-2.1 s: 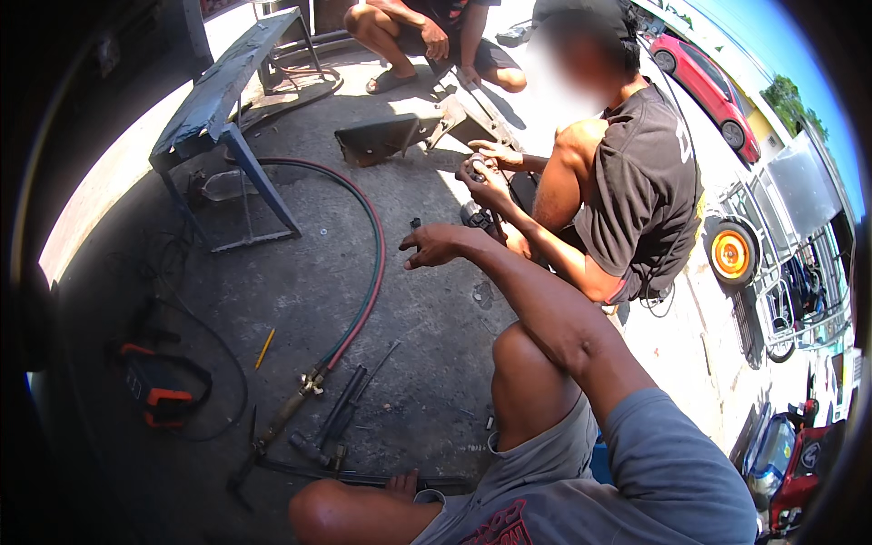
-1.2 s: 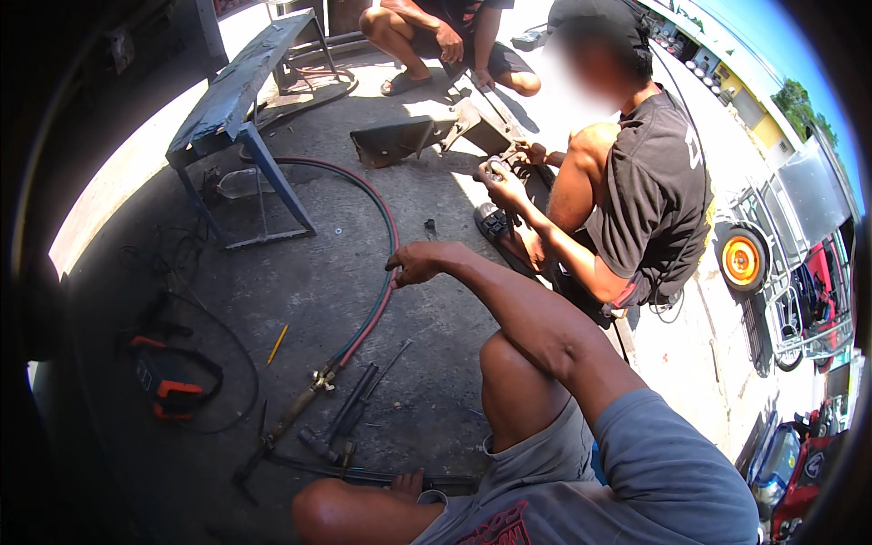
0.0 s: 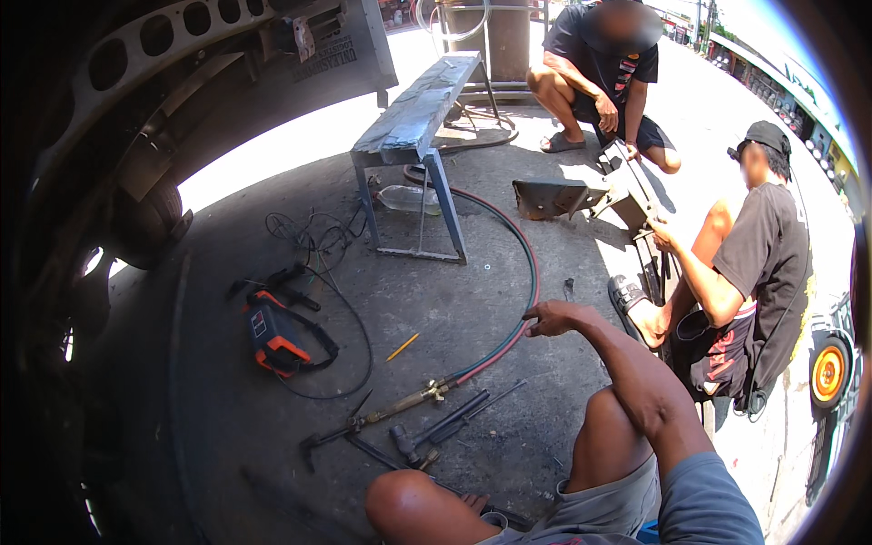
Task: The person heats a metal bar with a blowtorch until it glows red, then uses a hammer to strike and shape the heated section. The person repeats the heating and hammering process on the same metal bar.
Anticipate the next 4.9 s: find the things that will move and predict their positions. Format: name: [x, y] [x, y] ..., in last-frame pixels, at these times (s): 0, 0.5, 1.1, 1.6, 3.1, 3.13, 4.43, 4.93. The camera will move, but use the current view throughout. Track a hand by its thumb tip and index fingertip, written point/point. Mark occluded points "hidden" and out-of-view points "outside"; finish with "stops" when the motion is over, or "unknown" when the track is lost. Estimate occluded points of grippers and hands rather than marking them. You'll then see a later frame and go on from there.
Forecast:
right hand: [527, 336]/[526, 318] [527, 336]/[525, 318] [526, 338]/[525, 319] [527, 339]/[525, 321] [508, 321]/[509, 301] [503, 315]/[511, 298] [420, 387]/[411, 380] [419, 412]/[399, 399]

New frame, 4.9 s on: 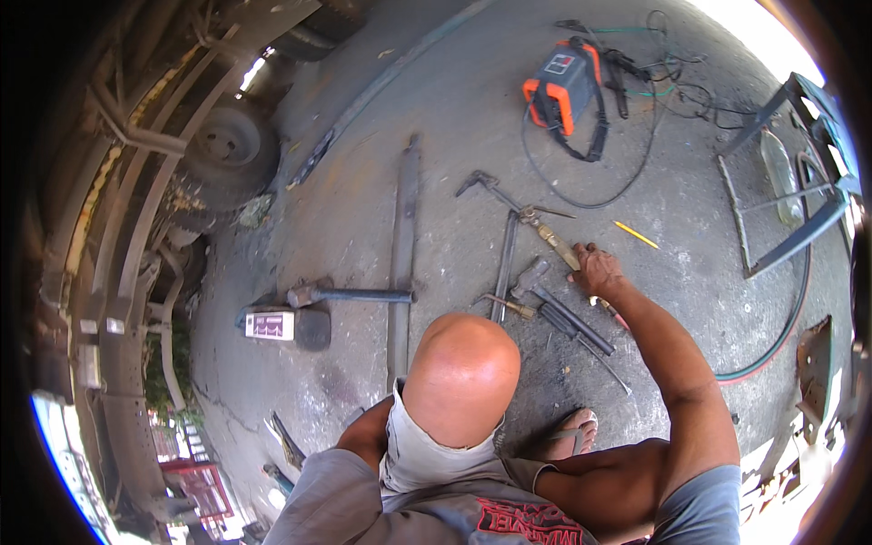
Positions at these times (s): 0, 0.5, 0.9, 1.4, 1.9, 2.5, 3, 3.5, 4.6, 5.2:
brass gas cutting torch: [548, 234] [552, 242] [546, 250] [524, 232] [496, 169] [494, 167] [484, 194] [461, 183] [407, 193] [377, 180]
long flat metal bar: [402, 259] [402, 259] [402, 259] [411, 249] [374, 234] [277, 150] [281, 169] [378, 223] [378, 274] [378, 274]
small dark lighter: hidden hidden hidden [413, 249] [377, 247] [292, 145] [305, 155] [399, 213] [394, 195] [323, 151]
right hand: [574, 277]/[581, 249] [585, 288]/[593, 278] [580, 305]/[590, 302] [579, 300]/[597, 283] [547, 282]/[576, 270] [534, 290]/[568, 278] [532, 315]/[561, 306] [533, 289]/[548, 288] [412, 234]/[433, 244] [447, 188]/[389, 215]

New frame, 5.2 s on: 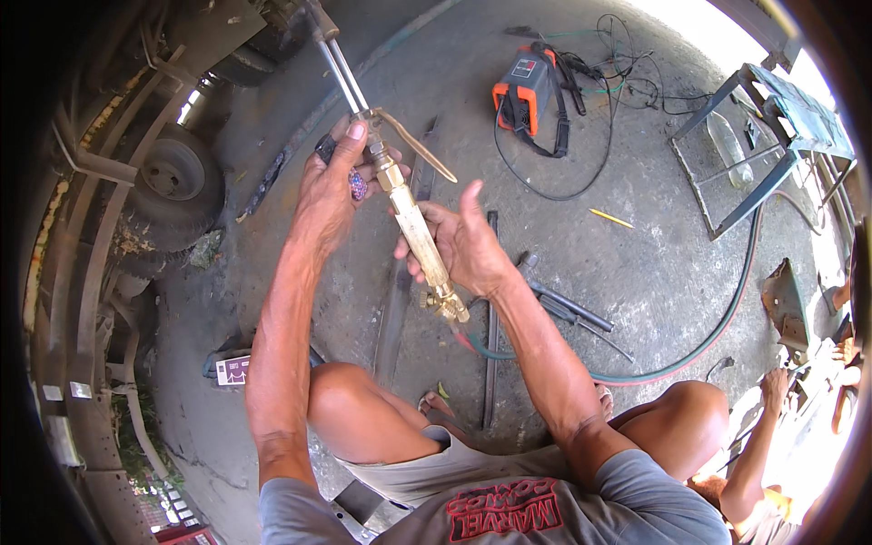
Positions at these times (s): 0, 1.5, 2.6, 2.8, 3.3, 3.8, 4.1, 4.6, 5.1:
brass gas cutting torch: [392, 180] [483, 175] [405, 199] [401, 200] [408, 195] [411, 194] [408, 198] [449, 187] [449, 195]
small dark lighter: [328, 150] [435, 290] [303, 112] [293, 103] [293, 92] [302, 81] [328, 147] [415, 333] [420, 337]
left hand: [363, 122]/[382, 128] [468, 278]/[456, 301] [305, 128]/[300, 122] [303, 117]/[296, 116] [299, 106]/[293, 111] [322, 71]/[304, 101] [328, 77]/[319, 106] [442, 304]/[411, 301] [444, 311]/[425, 311]
right hand: [474, 182]/[396, 222] [544, 170]/[471, 179] [479, 189]/[400, 244] [477, 188]/[396, 246] [486, 186]/[400, 241] [489, 187]/[404, 240] [484, 188]/[401, 241] [509, 174]/[434, 212] [511, 183]/[438, 215]

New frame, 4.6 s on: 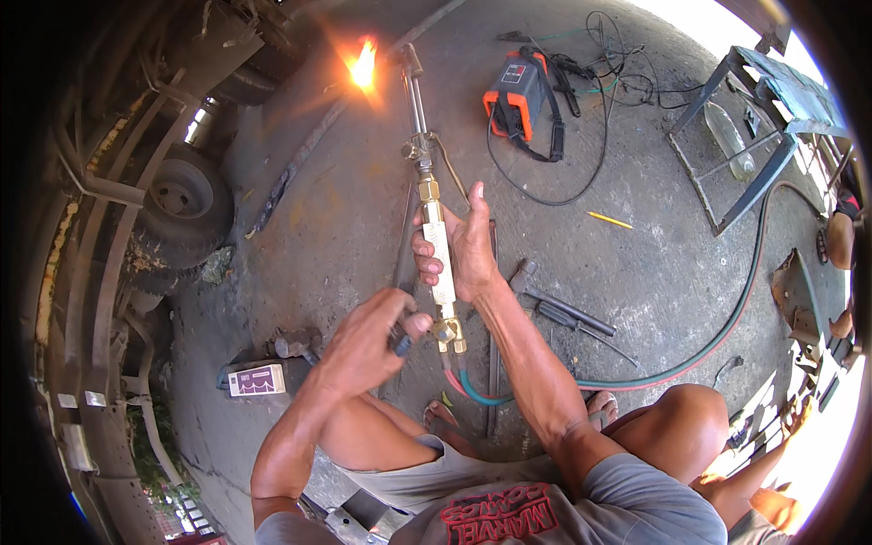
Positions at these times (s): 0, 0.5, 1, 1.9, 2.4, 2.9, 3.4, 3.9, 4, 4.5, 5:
brass gas cutting torch: [431, 202] [434, 209] [432, 206] [416, 206] [423, 206] [435, 205] [440, 203] [449, 205] [452, 206] [456, 205] [463, 209]
small dark lighter: [403, 343] [410, 347] [396, 325] [440, 353] [387, 319] [408, 322] [406, 324] [475, 365] [477, 366] [480, 362] [379, 313]
left hand: [427, 315]/[399, 313] [431, 322]/[416, 322] [425, 316]/[430, 332] [440, 328]/[416, 337] [422, 310]/[411, 323] [435, 318]/[440, 347] [435, 313]/[429, 320] [461, 367]/[465, 313] [462, 364]/[467, 312] [471, 351]/[468, 312] [390, 315]/[376, 307]
right hand: [488, 184]/[419, 226] [494, 193]/[425, 228] [496, 188]/[422, 225] [465, 198]/[404, 239] [474, 194]/[411, 237] [498, 190]/[424, 228] [504, 190]/[432, 226] [515, 193]/[443, 226] [518, 193]/[446, 225] [521, 193]/[452, 226] [530, 197]/[462, 230]

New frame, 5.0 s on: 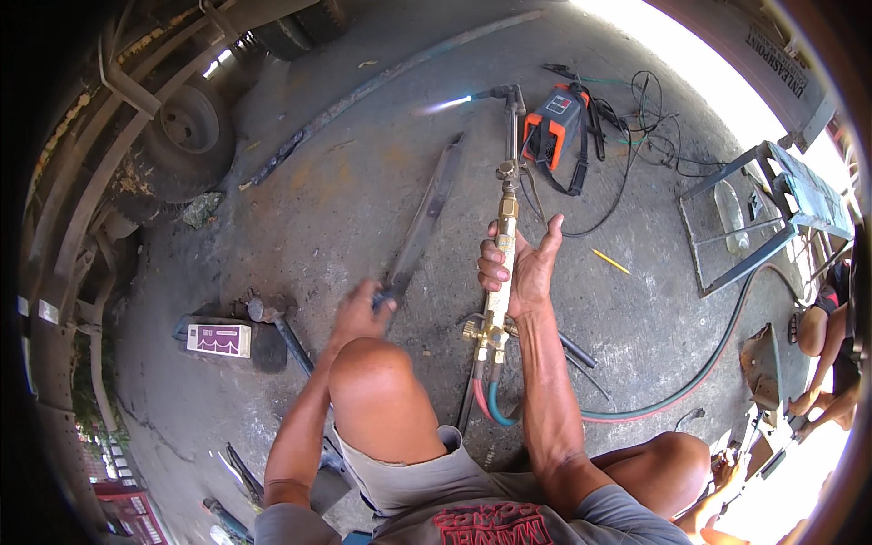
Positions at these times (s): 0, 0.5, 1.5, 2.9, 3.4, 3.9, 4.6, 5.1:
brass gas cutting torch: [508, 215] [511, 212] [490, 216] [477, 214] [464, 224] [451, 224] stops
long flat metal bar: [414, 245] [413, 245] [353, 254] [393, 200] [385, 205] stops
small dark lighter: [383, 297] [451, 386] stops
left hand: [393, 302]/[380, 290] [396, 342]/[362, 318] [327, 276]/[348, 294] [330, 198]/[383, 217] [338, 199]/[370, 222] [351, 204]/[375, 227] stops
right hand: [572, 222]/[501, 235] [574, 223]/[502, 233] [548, 219]/[480, 237] [511, 212]/[462, 233] [495, 215]/[450, 240] [479, 216]/[439, 244] stops

